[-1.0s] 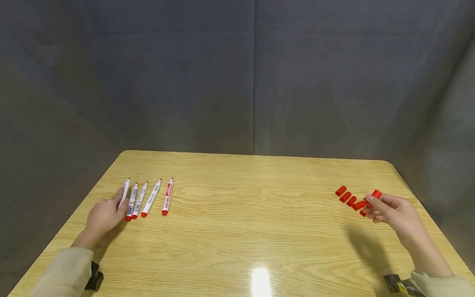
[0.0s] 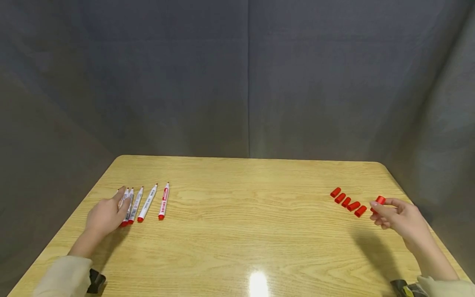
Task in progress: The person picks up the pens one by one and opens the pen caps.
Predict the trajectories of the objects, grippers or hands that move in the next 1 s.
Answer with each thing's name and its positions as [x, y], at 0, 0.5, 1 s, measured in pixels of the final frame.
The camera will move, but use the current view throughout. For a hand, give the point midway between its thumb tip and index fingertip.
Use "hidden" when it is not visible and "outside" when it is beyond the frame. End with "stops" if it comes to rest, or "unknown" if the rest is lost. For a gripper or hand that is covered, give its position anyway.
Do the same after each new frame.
left hand: [135, 190] [147, 183] unknown

